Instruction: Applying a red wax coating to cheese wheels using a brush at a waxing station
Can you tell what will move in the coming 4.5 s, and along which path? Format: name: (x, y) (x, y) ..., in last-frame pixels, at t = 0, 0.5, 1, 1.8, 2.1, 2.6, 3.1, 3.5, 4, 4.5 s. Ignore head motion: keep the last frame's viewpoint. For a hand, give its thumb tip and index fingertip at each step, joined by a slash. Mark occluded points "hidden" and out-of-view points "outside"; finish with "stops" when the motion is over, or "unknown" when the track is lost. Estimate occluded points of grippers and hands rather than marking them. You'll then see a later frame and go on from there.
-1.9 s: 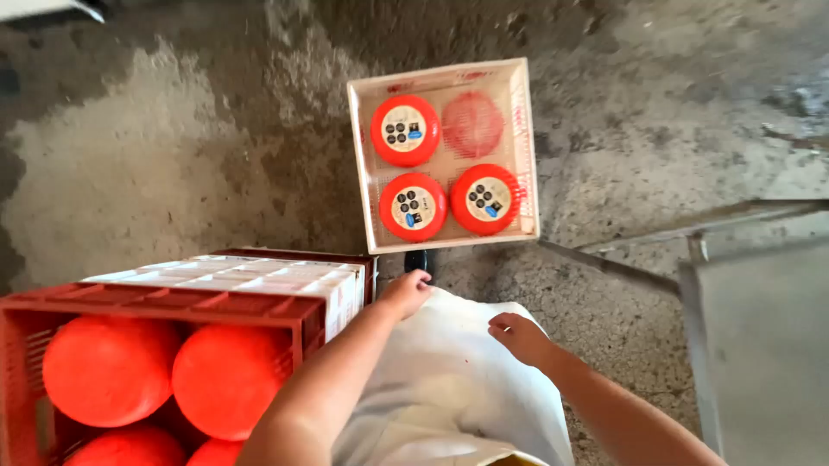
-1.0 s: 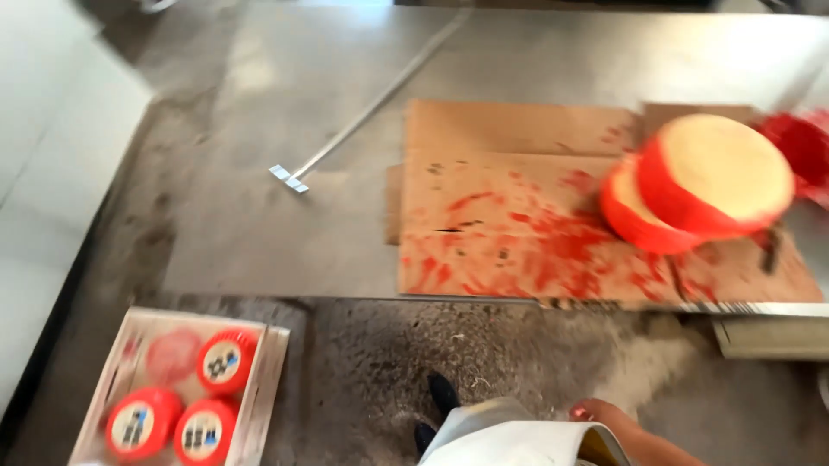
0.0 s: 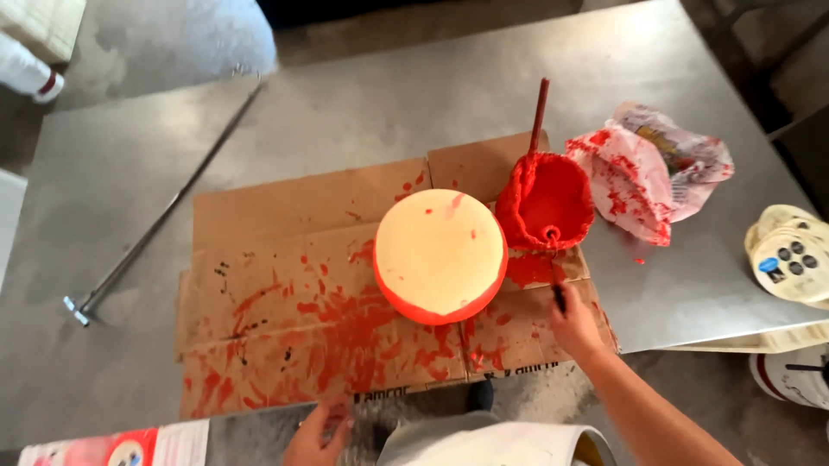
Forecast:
cheese wheel with red sides and bare face: (399, 295) (399, 295) (399, 295) (399, 295) (399, 295) (399, 295) (399, 295) (436, 295) (483, 294) (488, 297)
small red paint roller with black handle: (554, 252) (583, 207) (586, 195) (512, 227) (436, 210) (429, 220) (477, 207) (518, 232) (489, 194) (499, 208)
left hand: (350, 418)/(347, 402) (379, 406)/(375, 394) (374, 422)/(371, 407) (380, 437)/(377, 418) (373, 428)/(370, 410) (326, 400)/(319, 376) (322, 369)/(314, 345) (352, 338)/(340, 308) (369, 228)/(372, 233) (375, 206)/(404, 212)
right hand: (552, 304)/(556, 286) (604, 246)/(601, 253) (614, 234)/(600, 245) (562, 266)/(547, 254) (479, 234)/(476, 228) (472, 240)/(472, 233) (523, 237)/(518, 227) (580, 258)/(564, 256) (535, 230)/(526, 227) (534, 246)/(525, 240)

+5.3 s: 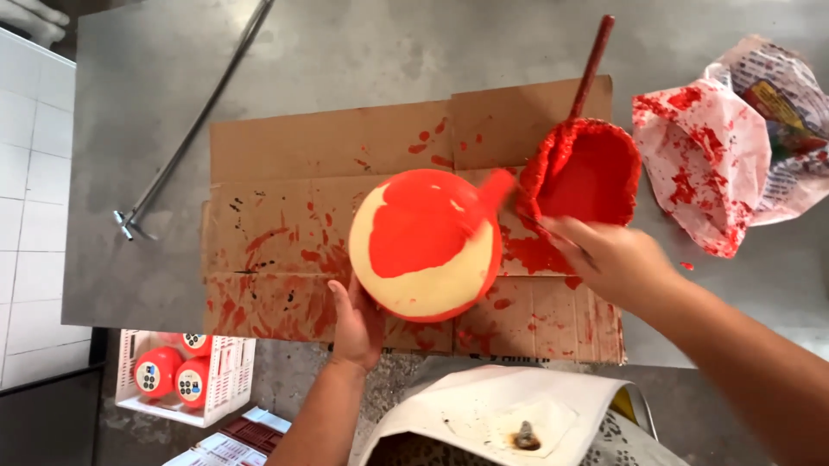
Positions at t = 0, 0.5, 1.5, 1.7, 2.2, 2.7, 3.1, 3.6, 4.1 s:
small red paint roller with black handle: (496, 201) (466, 177) (503, 215) (490, 195) (482, 189) (472, 191) (477, 214) (492, 199) (540, 235)
left hand: (330, 277)/(366, 246) (327, 280)/(369, 255) (325, 191)/(374, 196) (327, 197)/(377, 198) (313, 256)/(364, 234) (319, 295)/(359, 269) (312, 290)/(357, 266) (308, 272)/(358, 266) (311, 266)/(358, 262)
right hand: (558, 242)/(548, 226) (522, 212)/(522, 198) (542, 267)/(538, 253) (525, 252)/(520, 237) (521, 235)/(518, 222) (544, 236)/(518, 219) (568, 252)/(534, 233) (549, 247)/(546, 234) (579, 295)/(559, 294)

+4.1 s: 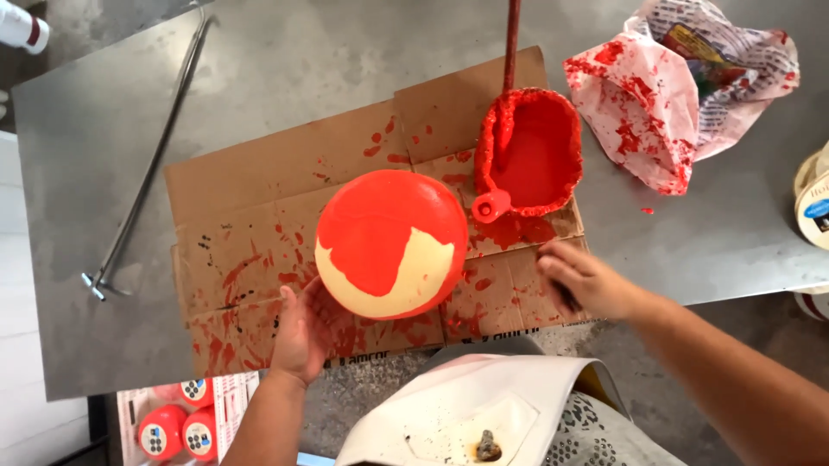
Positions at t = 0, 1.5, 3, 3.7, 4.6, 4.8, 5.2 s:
cheese wheel being coated in red wax: (391, 243) (380, 258) (387, 251) stops
small red paint roller with black handle: (500, 211) (420, 177) (450, 193) (441, 185) (441, 247) (374, 251) (454, 203)
left hand: (280, 285)/(329, 273) (313, 335)/(350, 299) (405, 345)/(402, 315) (453, 312)/(428, 293) (368, 353)/(374, 347) (367, 351)/(371, 346) (345, 352)/(353, 347)
right hand: (548, 260)/(530, 264) (473, 205)/(481, 198) (499, 218)/(501, 224) (493, 221)/(493, 207) (543, 251)/(517, 254) (466, 258)/(420, 238) (544, 253)/(514, 237)

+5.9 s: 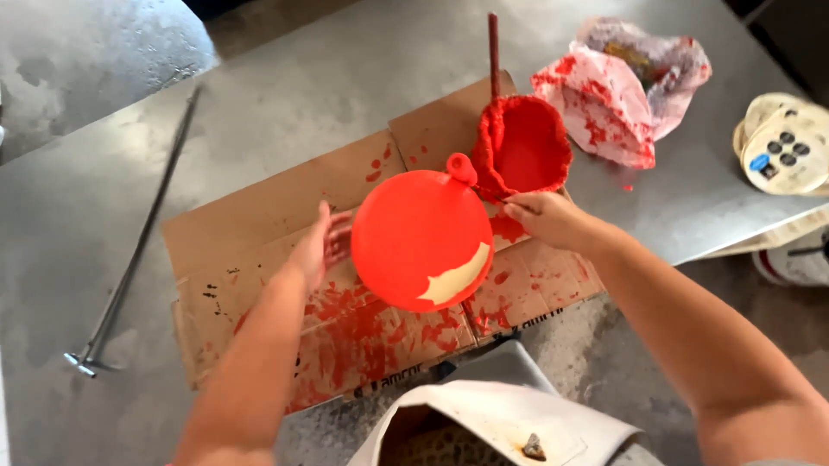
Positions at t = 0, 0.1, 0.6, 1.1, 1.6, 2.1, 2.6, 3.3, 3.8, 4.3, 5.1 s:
cheese wheel being coated in red wax: (422, 241) (424, 238) (418, 242) (419, 247) (418, 252) (418, 252) (418, 252) (417, 251) (420, 247) (427, 252) (434, 257)
small red paint roller with black handle: (468, 176) (493, 194) (476, 192) (490, 207) (463, 248) (481, 264) (471, 284) (499, 234) (503, 250) (512, 277) (518, 245)
left hand: (320, 203)/(350, 214) (330, 181)/(365, 200) (307, 216)/(351, 220) (308, 290)/(354, 275) (319, 363)/(354, 352) (325, 372)/(359, 363) (327, 376)/(356, 370) (304, 287)/(351, 284) (313, 263)/(367, 265) (343, 304)/(390, 287) (379, 360)/(412, 334)
right hand: (512, 214)/(505, 211) (527, 240)/(528, 241) (516, 227)/(512, 224) (538, 258)/(532, 246) (561, 254)/(537, 260) (587, 278)/(548, 266) (575, 293)/(551, 298) (525, 279)/(516, 267) (535, 310)/(526, 301) (560, 315)/(552, 311) (578, 262)/(568, 269)

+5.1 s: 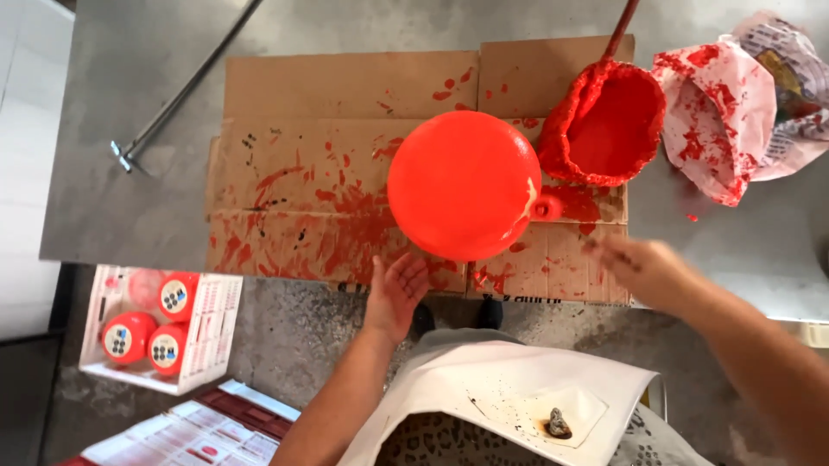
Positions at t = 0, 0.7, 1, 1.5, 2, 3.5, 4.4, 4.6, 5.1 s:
small red paint roller with black handle: (553, 212) (519, 185) (538, 231) (459, 275) (406, 265) (434, 138) (508, 188) (431, 161) (695, 105)
left hand: (374, 259)/(413, 253) (346, 272)/(385, 266) (326, 278)/(364, 277) (303, 285)/(336, 288) (301, 281)/(335, 286) (420, 283)/(441, 265) (372, 218)/(406, 220) (366, 209)/(405, 213) (393, 260)/(413, 260)
right hand: (604, 253)/(590, 256) (559, 237)/(560, 212) (565, 291)/(569, 276) (493, 326)/(474, 328) (446, 310)/(437, 312) (485, 155)/(477, 147) (584, 214)/(571, 193) (479, 177)/(464, 163) (687, 178)/(694, 166)

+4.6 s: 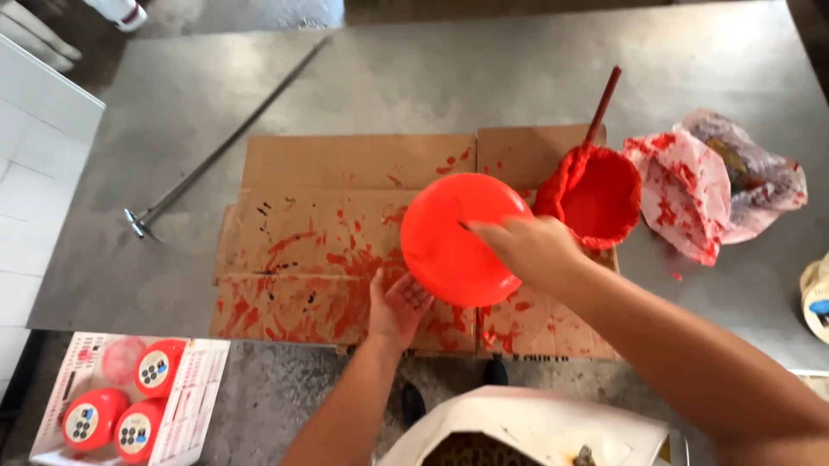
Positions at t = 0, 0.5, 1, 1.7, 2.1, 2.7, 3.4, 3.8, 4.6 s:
small red paint roller with black handle: (447, 228) (665, 182) (607, 231) (578, 240) stops
round cream cheese label: outside outside outside outside outside (723, 214) (460, 231) stops
left hand: (379, 272)/(414, 276) (402, 322)/(419, 321) (425, 334)/(438, 336) (424, 344)/(432, 347) (433, 340)/(441, 343) (435, 347)/(442, 345) (359, 339)/(357, 332) (462, 258)/(455, 210) (401, 233)/(390, 202)
right hand: (490, 242)/(476, 229) (668, 242)/(672, 232) (606, 277)/(615, 267) (798, 289)/outside (809, 306)/(804, 325) (703, 217)/(727, 209) (468, 273)/(465, 255) (484, 238)/(479, 210) (450, 228)/(433, 217)

